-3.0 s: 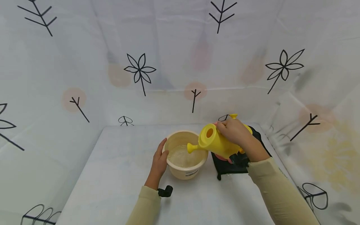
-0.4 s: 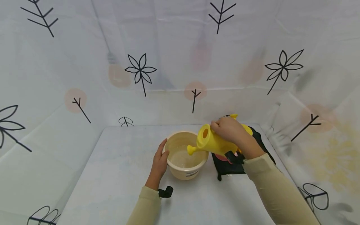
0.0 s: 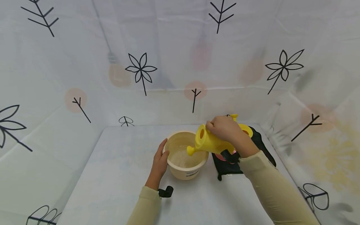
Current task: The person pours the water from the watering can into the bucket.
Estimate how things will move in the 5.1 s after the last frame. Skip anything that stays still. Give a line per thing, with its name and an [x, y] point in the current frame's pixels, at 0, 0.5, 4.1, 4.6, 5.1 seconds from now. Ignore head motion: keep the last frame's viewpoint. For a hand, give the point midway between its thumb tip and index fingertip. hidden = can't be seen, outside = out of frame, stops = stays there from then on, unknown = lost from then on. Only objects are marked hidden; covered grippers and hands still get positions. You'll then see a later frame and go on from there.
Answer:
yellow watering can: [214, 141] [214, 141] [222, 144] [224, 146] [226, 148]
right hand: [220, 130] [218, 130] [238, 135] unknown

